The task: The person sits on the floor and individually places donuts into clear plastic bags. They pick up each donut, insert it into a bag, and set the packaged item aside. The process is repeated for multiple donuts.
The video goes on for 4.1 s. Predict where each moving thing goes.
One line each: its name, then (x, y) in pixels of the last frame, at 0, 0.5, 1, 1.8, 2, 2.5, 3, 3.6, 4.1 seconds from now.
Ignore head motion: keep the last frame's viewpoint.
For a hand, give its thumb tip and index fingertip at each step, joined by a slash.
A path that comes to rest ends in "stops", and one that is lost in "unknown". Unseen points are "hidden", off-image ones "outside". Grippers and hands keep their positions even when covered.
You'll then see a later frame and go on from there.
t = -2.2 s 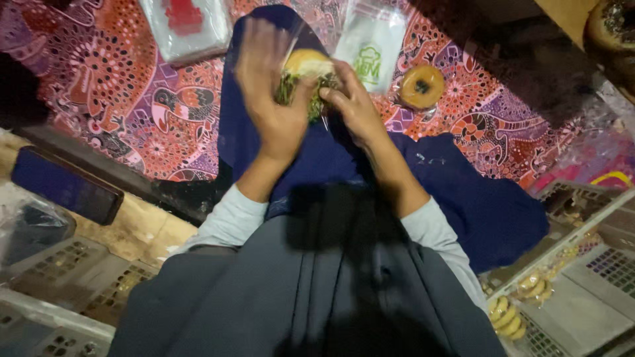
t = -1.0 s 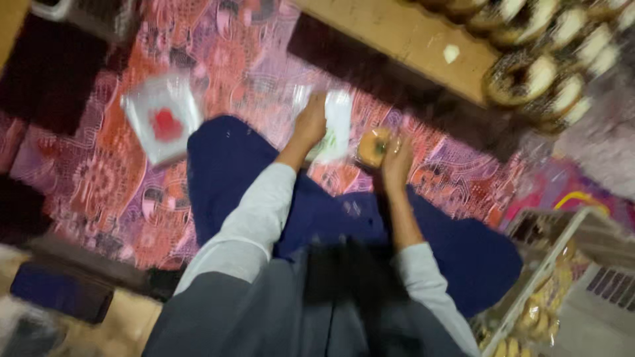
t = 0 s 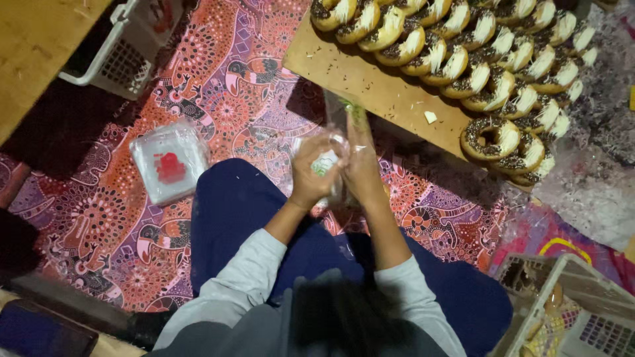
chocolate sprinkle donut: (332, 11) (332, 11) (299, 96) (290, 108) (289, 118) (247, 234) (264, 228) (270, 228) (265, 220)
clear bag with green logo: (342, 134) (264, 79) (247, 80) (285, 104) (285, 115) (245, 224) (262, 223) (269, 225) (264, 222)
left hand: (331, 150)/(325, 135) (242, 75)/(239, 62) (220, 72)/(236, 63) (304, 153)/(300, 144) (309, 185)/(302, 168) (228, 205)/(233, 202) (241, 210)/(244, 207) (238, 202)/(253, 201) (248, 231)/(245, 247)
right hand: (334, 142)/(342, 111) (322, 35)/outside (292, 116)/(318, 79) (299, 133)/(312, 97) (299, 146)/(310, 106) (251, 217)/(251, 212) (284, 185)/(278, 164) (289, 198)/(276, 199) (290, 218)/(301, 226)

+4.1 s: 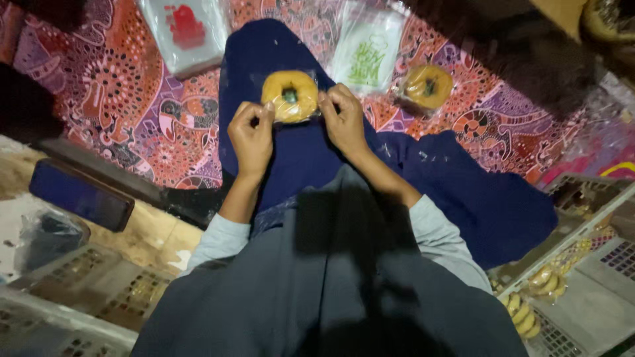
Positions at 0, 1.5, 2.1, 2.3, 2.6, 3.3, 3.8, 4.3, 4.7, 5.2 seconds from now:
chocolate sprinkle donut: (290, 96) (579, 215) hidden hidden hidden hidden hidden hidden hidden hidden
clear bag with green logo: (290, 98) (576, 216) hidden hidden hidden hidden hidden hidden hidden hidden
clear bag with green logo: hidden hidden hidden hidden hidden hidden hidden (365, 34) (393, 5) outside
left hand: (270, 106)/(267, 124) (540, 236)/(555, 213) (539, 111)/(556, 87) (402, 26)/outside (372, 2)/(375, 1) outside outside outside outside outside
right hand: (320, 97)/(331, 110) (583, 230)/(582, 216) (593, 268)/(601, 273) (611, 229)/(598, 226) (472, 80)/(475, 68) outside outside outside outside outside

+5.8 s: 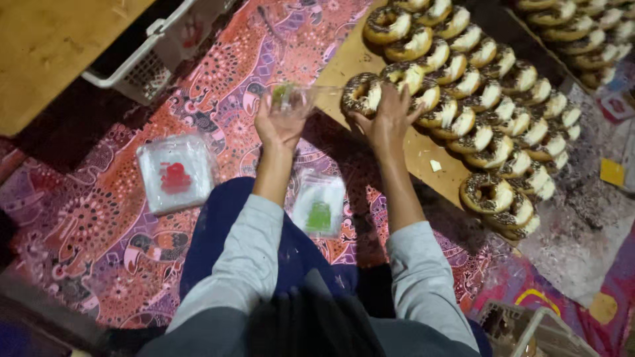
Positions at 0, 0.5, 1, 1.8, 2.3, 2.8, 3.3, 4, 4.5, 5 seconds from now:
chocolate sprinkle donut: (363, 95) (339, 141) (325, 140) (266, 262) (273, 260) (264, 260) (278, 242) (299, 205) (265, 236) (360, 225)
clear bag with green logo: (290, 101) (292, 119) (324, 139) (268, 252) (273, 254) (264, 255) (278, 240) (299, 200) (265, 235) (360, 224)
left hand: (263, 100)/(280, 94) (271, 115)/(286, 103) (334, 164)/(326, 147) (255, 228)/(260, 225) (258, 239)/(261, 232) (232, 225)/(247, 219) (260, 246)/(259, 237) (276, 192)/(275, 185) (240, 229)/(238, 241) (320, 202)/(321, 194)
right hand: (354, 120)/(383, 89) (332, 153)/(359, 123) (329, 160)/(349, 136) (281, 236)/(285, 232) (295, 216)/(290, 199) (287, 239)/(278, 229) (297, 219)/(298, 233) (324, 171)/(321, 187) (286, 228)/(293, 236) (368, 212)/(367, 213)

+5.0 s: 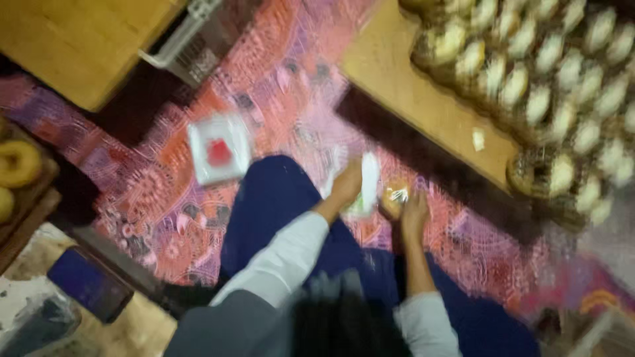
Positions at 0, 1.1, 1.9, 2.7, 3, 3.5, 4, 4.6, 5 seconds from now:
chocolate sprinkle donut: (396, 197) hidden (414, 222) stops
clear bag with green logo: (396, 197) hidden (414, 222) stops
chocolate sprinkle donut: (447, 35) (447, 35) (436, 98) (391, 134) (376, 145) (294, 228) (314, 226) (316, 231) (315, 211)
clear bag with green logo: hidden (380, 116) (346, 88) (385, 129) (376, 147) (297, 220) (315, 222) (316, 228) (314, 212)
left hand: (356, 174)/(357, 166) (372, 130)/(362, 103) (322, 80)/(335, 76) (380, 158)/(372, 132) (384, 198)/(385, 184) (288, 198)/(293, 194) (300, 211)/(303, 206) (292, 199)/(305, 203) (293, 213)/(290, 223)
right hand: (406, 186)/(406, 187) (375, 144)/(384, 122) (417, 121)/(455, 92) (382, 163)/(413, 135) (380, 166)/(402, 141) (303, 215)/(308, 213) (344, 195)/(343, 181) (340, 205)/(329, 202) (336, 214)/(344, 224)

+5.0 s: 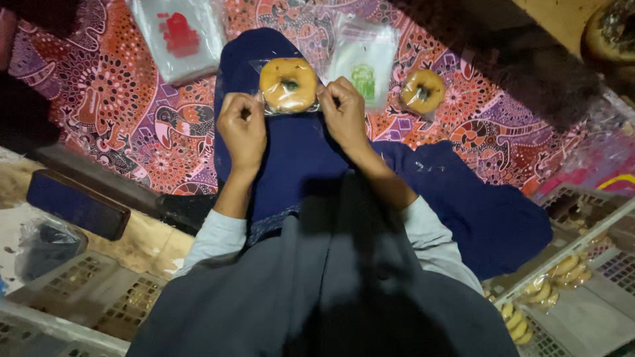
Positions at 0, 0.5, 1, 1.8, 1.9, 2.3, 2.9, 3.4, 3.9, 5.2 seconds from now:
chocolate sprinkle donut: (288, 85) (431, 79) (436, 84) stops
clear bag with green logo: (288, 87) (428, 79) (435, 84) stops
chocolate sprinkle donut: hidden hidden hidden hidden outside outside outside outside (542, 3) (545, 92)
clear bag with green logo: hidden hidden (371, 49) outside outside outside outside outside outside (411, 7)
left hand: (260, 91)/(258, 104) (358, 50)/(365, 32) outside outside outside outside outside outside outside outside
right hand: (320, 87)/(331, 99) (452, 67)/(471, 56) (395, 25)/(404, 3) unknown

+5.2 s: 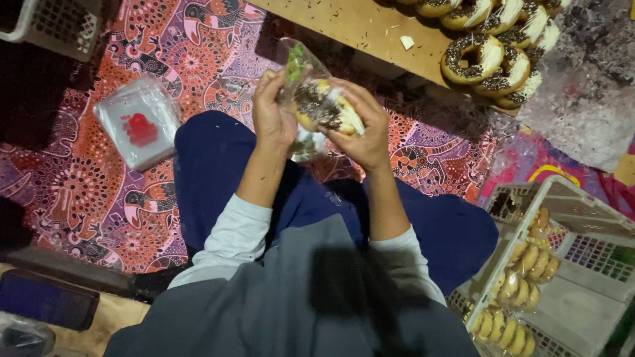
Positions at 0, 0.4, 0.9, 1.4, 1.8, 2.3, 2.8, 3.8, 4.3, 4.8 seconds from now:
chocolate sprinkle donut: (325, 107) (314, 75) (327, 72) (266, 120) (224, 170) (235, 165) (244, 172) (241, 141) (250, 161) (301, 145)
clear bag with green logo: (306, 81) (310, 65) (324, 69) (266, 120) (224, 160) (234, 163) (243, 167) (241, 141) (250, 163) (300, 147)
left hand: (282, 69)/(280, 82) (307, 74)/(325, 62) (327, 108)/(323, 102) (280, 141)/(280, 133) (201, 150)/(211, 146) (217, 156)/(220, 150) (182, 147)/(207, 135) (220, 148)/(215, 136) (224, 168)/(226, 184) (288, 155)/(284, 160)
right hand: (321, 128)/(331, 86) (314, 101)/(337, 61) (321, 92)/(347, 56) (286, 140)/(284, 108) (221, 171)/(221, 165) (231, 134)/(216, 111) (252, 159)/(246, 141) (263, 118)/(272, 137) (275, 159)/(286, 168) (317, 139)/(316, 136)

